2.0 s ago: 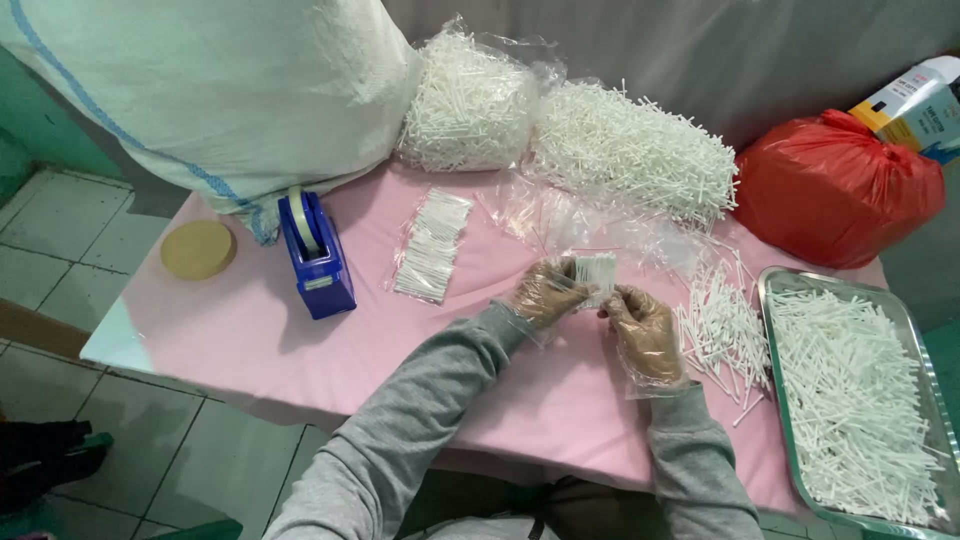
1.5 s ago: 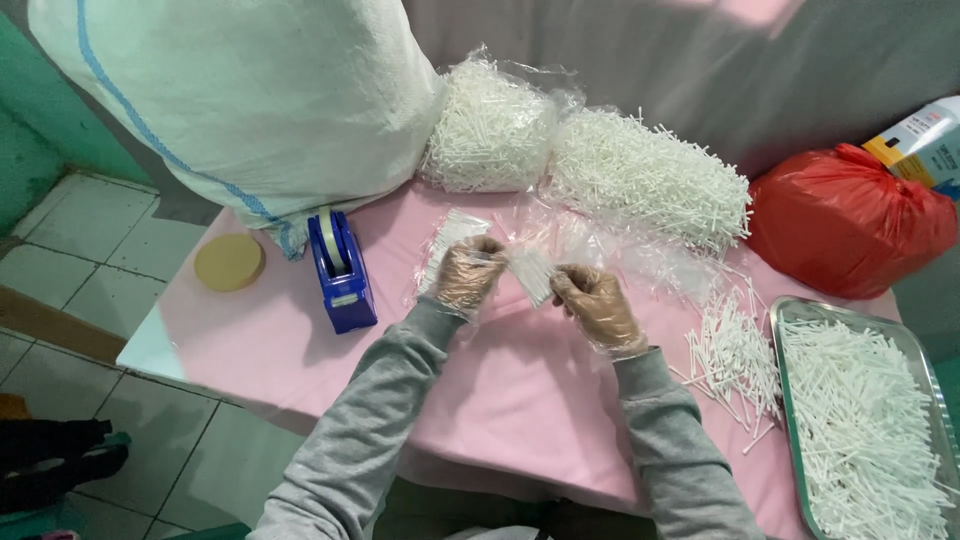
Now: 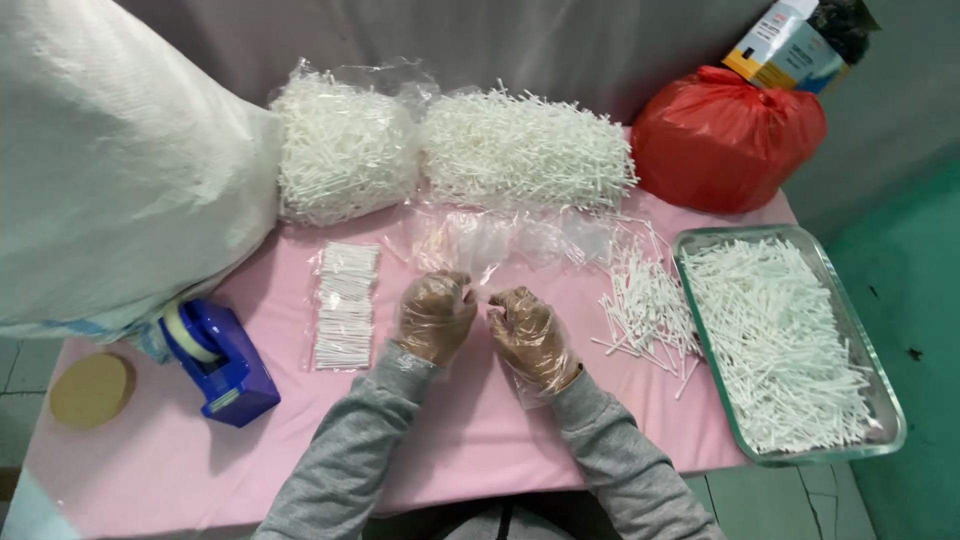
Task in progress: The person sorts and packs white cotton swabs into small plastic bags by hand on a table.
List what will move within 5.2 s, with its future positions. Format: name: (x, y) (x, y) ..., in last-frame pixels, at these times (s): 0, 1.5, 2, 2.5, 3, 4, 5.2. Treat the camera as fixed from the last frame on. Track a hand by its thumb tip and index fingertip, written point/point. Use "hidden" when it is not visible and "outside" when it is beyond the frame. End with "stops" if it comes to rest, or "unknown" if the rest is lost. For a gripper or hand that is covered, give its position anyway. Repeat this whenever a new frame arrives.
left hand: (461, 281)/(453, 273) (528, 313)/(521, 302) (572, 330)/(563, 322) (577, 323)/(568, 315) (560, 323)/(548, 313) (574, 283)/(578, 295) (585, 265)/(582, 255)
right hand: (493, 320)/(488, 309) (639, 274)/(655, 272) (635, 280)/(651, 281) (625, 289)/(640, 287) (705, 328)/(665, 266) (599, 303)/(549, 324) (567, 322)/(563, 306)

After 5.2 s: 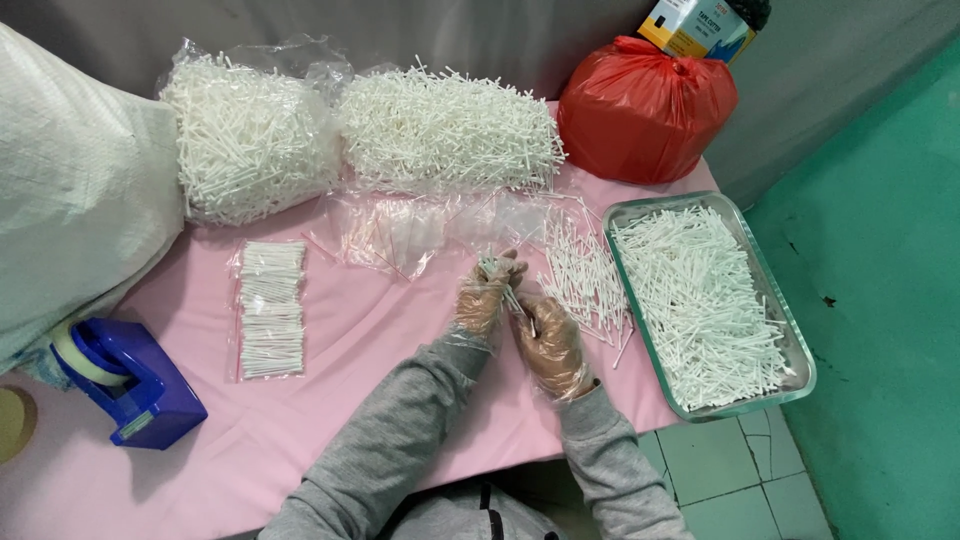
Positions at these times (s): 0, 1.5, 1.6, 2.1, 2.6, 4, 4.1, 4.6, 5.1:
bunch of white cotton swabs: (499, 280) (517, 280) (518, 280) (520, 281) (524, 288) (474, 303) (472, 306) (476, 323) (467, 339)
left hand: (519, 252)/(519, 242) (443, 330)/(454, 316) (433, 336)/(445, 321) (501, 285)/(516, 272) (503, 286)/(519, 275) (473, 294)/(463, 281) (473, 300)/(458, 283) (478, 349)/(453, 316) (493, 406)/(459, 363)
right hand: (510, 308)/(506, 293) (529, 275)/(533, 256) (535, 272)/(534, 255) (537, 277)/(525, 275) (520, 306)/(534, 251) (481, 337)/(479, 317) (479, 339)/(472, 326) (464, 335)/(472, 338) (494, 343)/(496, 331)

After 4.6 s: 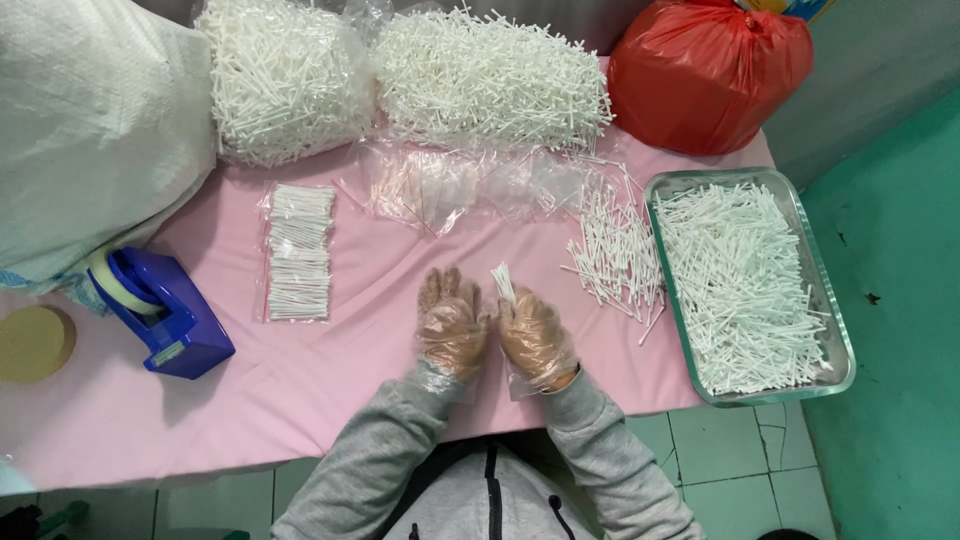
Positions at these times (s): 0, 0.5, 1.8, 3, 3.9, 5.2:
bunch of white cotton swabs: (504, 285) (493, 301) (493, 301) (495, 291) (495, 283) (495, 283)
left hand: (503, 311)/(480, 276) (515, 369)/(484, 323) (512, 359)/(476, 266) (520, 326)/(471, 274) (528, 326)/(476, 264) (519, 323)/(472, 267)
right hand: (491, 297)/(498, 300) (522, 307)/(526, 294) (541, 315)/(545, 313) (506, 300)/(510, 294) (593, 278)/(605, 270) (591, 270)/(612, 279)

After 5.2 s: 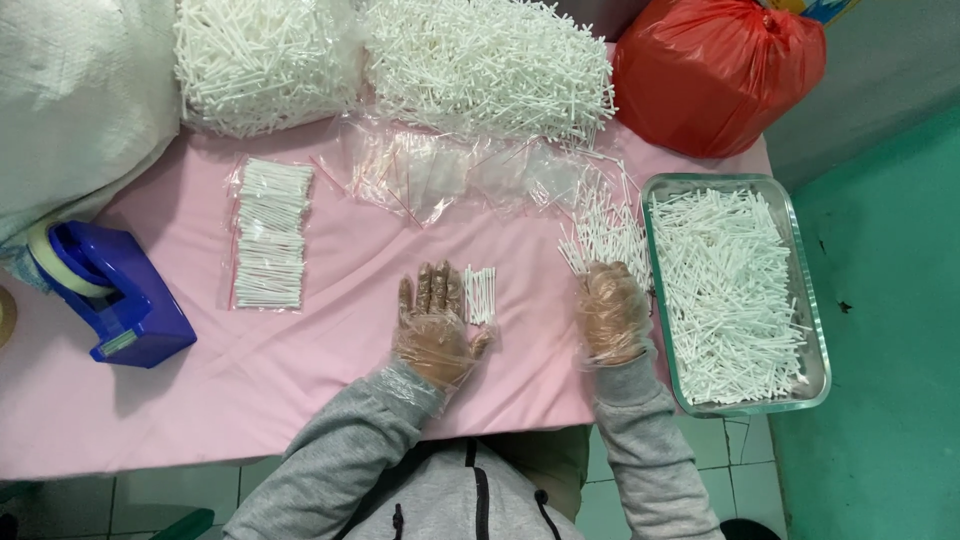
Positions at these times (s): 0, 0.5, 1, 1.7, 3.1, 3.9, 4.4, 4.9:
small bunch of white cotton swabs: hidden (541, 277) (522, 292) (509, 285) hidden hidden hidden hidden
left hand: (504, 329)/(458, 267) (491, 311)/(457, 268) (523, 282)/(479, 269) (498, 278)/(481, 270) (476, 287)/(457, 273) (462, 298)/(452, 247) (485, 345)/(472, 254) (493, 331)/(472, 242)
right hand: (580, 273)/(601, 283) (528, 288)/(534, 298) (521, 290)/(525, 291) (512, 304)/(515, 297) (502, 295)/(505, 288) (498, 302)/(497, 291) stops

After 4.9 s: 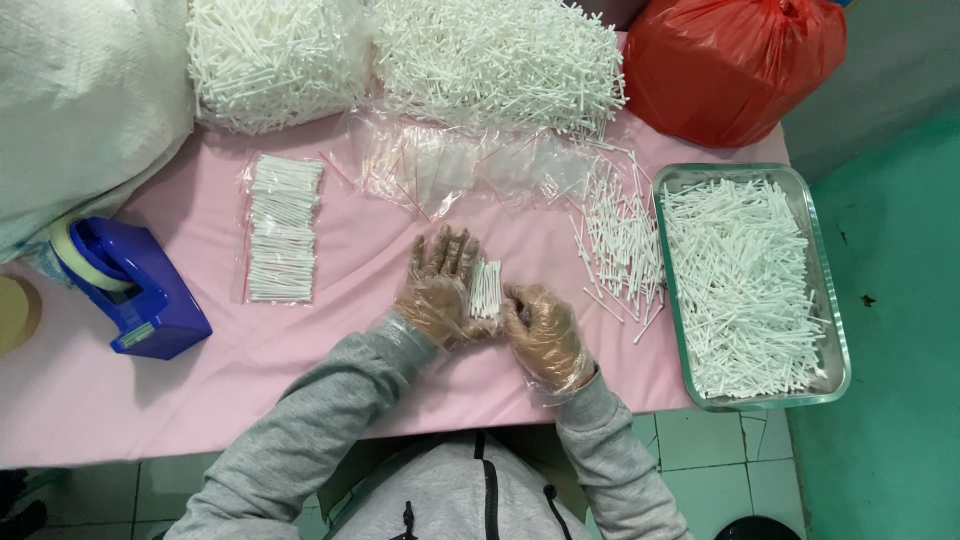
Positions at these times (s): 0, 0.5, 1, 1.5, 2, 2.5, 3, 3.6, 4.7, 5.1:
single white cotton swab: hidden (586, 306) (550, 301) (507, 296) (507, 296) hidden hidden hidden hidden hidden
single white cotton swab: hidden hidden hidden (578, 247) (545, 266) (519, 267) hidden hidden hidden hidden
left hand: (498, 323)/(476, 233) (486, 309)/(451, 224) (504, 348)/(469, 240) (505, 342)/(470, 238) (517, 324)/(477, 240) (500, 341)/(463, 238) (456, 310)/(453, 256) (434, 297)/(462, 254) (437, 293)/(418, 258) (481, 294)/(458, 252)
right hand: (503, 297)/(505, 286) (594, 310)/(603, 319) (511, 283)/(515, 288) (571, 258)/(587, 263) (539, 289)/(549, 303) (525, 291)/(529, 298) (502, 293)/(503, 292) (491, 297)/(493, 290) (508, 299)/(516, 312) (488, 298)/(497, 307)

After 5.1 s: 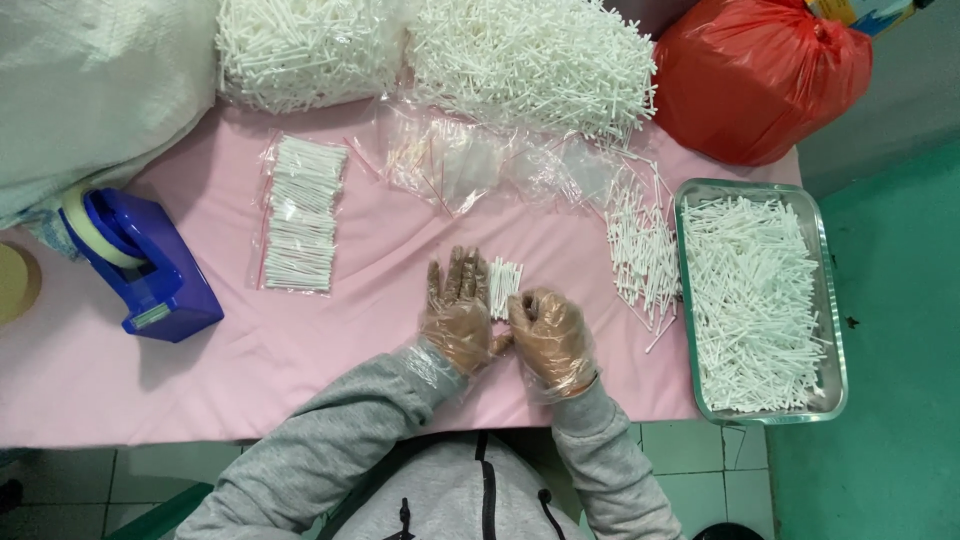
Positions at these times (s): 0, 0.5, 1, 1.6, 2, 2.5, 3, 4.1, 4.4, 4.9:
left hand: (503, 291)/(481, 246) (537, 313)/(516, 263) (521, 346)/(499, 276) (545, 300)/(565, 259) (509, 327)/(521, 251) (519, 320)/(476, 231) (524, 347)/(490, 265) (431, 158)/(406, 118) (440, 159)/(418, 123) (445, 173)/(422, 139)
right hand: (509, 295)/(516, 305) (520, 299)/(527, 307) (526, 302)/(514, 288) (534, 288)/(532, 285) (540, 288)/(537, 284) (563, 287)/(553, 280) (560, 283)/(550, 283) (491, 212)/(495, 190) (486, 199)/(496, 182) (493, 206)/(497, 185)

